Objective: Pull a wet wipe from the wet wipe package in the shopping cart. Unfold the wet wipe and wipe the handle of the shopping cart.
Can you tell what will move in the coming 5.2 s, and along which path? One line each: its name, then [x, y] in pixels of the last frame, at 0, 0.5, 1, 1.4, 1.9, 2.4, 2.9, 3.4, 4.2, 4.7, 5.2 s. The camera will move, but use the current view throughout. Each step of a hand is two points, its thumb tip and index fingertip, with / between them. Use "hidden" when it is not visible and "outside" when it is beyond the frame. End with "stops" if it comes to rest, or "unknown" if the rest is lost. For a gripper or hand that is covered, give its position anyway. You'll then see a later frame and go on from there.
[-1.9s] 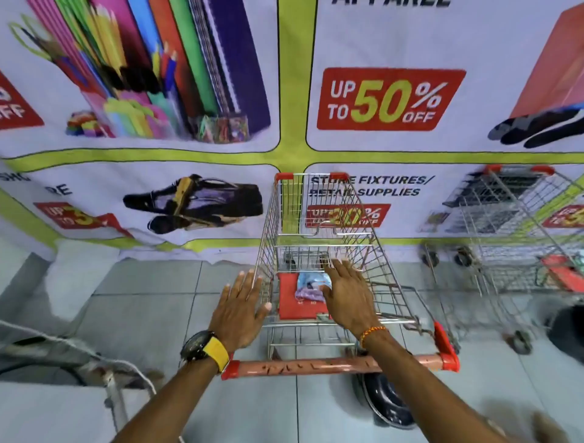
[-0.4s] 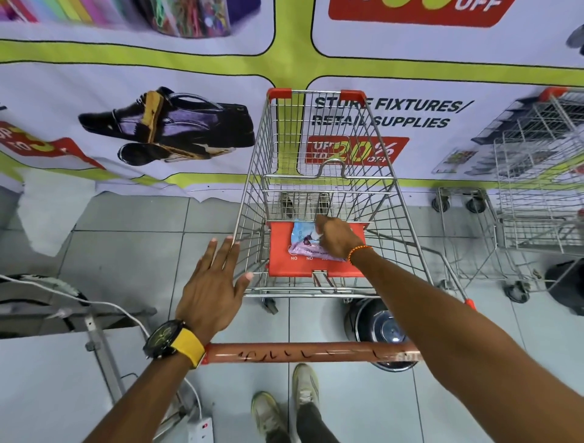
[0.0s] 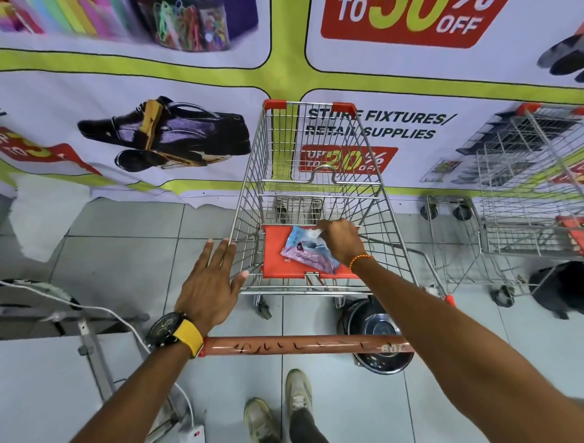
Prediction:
white wet wipe: [313, 235] [300, 238] [261, 276] [244, 318] [277, 353] [280, 353] [290, 366] [293, 366] [306, 348] [316, 346] [384, 348]
left hand: [246, 270]/[231, 244] [243, 273]/[235, 245] [229, 290]/[230, 256] [200, 300]/[210, 310] [231, 343]/[227, 356] [227, 330]/[223, 347] [238, 343]/[233, 358] [240, 345]/[229, 367] [200, 303]/[219, 294] [195, 310]/[221, 288] [201, 309]/[221, 288]
right hand: [324, 232]/[318, 229] [307, 229]/[308, 229] [262, 261]/[284, 280] [251, 324]/[273, 330] [311, 328]/[324, 356] [311, 335]/[309, 347] [315, 339]/[320, 338] [319, 336]/[320, 339] [230, 353]/[228, 340] [240, 349]/[243, 335] [311, 341]/[314, 327]

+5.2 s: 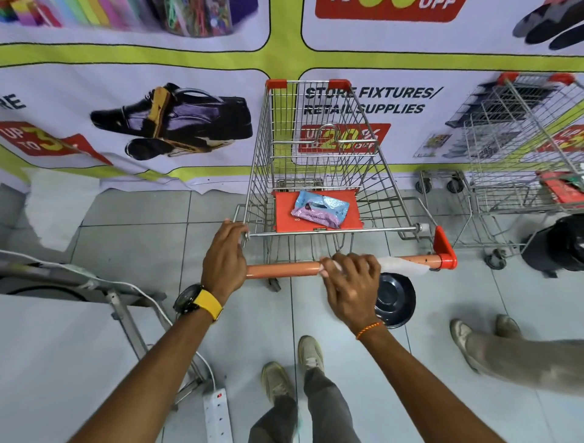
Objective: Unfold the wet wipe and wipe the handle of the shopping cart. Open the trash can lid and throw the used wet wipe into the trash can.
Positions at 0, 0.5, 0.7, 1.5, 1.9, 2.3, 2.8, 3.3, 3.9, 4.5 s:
white wet wipe: [385, 265] [379, 265] [428, 264] [447, 263] [357, 265] [450, 262] [359, 267] [437, 264] [437, 262] [486, 307]
wire shopping cart with orange handle: [318, 178] [318, 179] [319, 178] [324, 177] [326, 175] [328, 176] [332, 176] stops
left hand: [230, 247]/[245, 230] [243, 246]/[247, 233] [250, 245]/[250, 233] [248, 240]/[249, 234] [274, 235]/[270, 232] [278, 237]/[274, 233] [276, 237]/[273, 234] [303, 240]/[294, 234] [337, 236]/[337, 231] [371, 238]/[365, 232]
right hand: [325, 266]/[326, 256] [320, 267]/[319, 260] [377, 260]/[374, 252] [393, 257]/[387, 251] [300, 266]/[300, 256] [403, 256]/[395, 251] [308, 267]/[308, 258] [381, 263]/[378, 253] [440, 261]/[437, 248] [484, 318]/[477, 318]

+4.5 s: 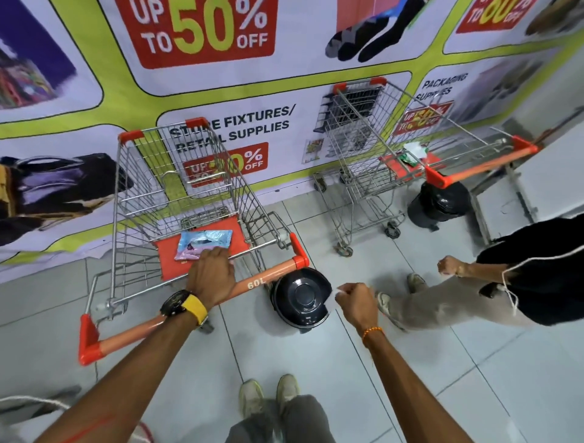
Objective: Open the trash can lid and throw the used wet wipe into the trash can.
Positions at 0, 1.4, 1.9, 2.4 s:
white wet wipe: [338, 291] [346, 281] [326, 277] [312, 290]
wire shopping cart with orange handle: [190, 219] [202, 213] [209, 208] [206, 213]
left hand: [228, 266]/[225, 260] [300, 251]/[294, 239] stops
right hand: [339, 301]/[334, 303] [355, 288]/[353, 288] [337, 286]/[329, 275] [336, 280]/[331, 271]

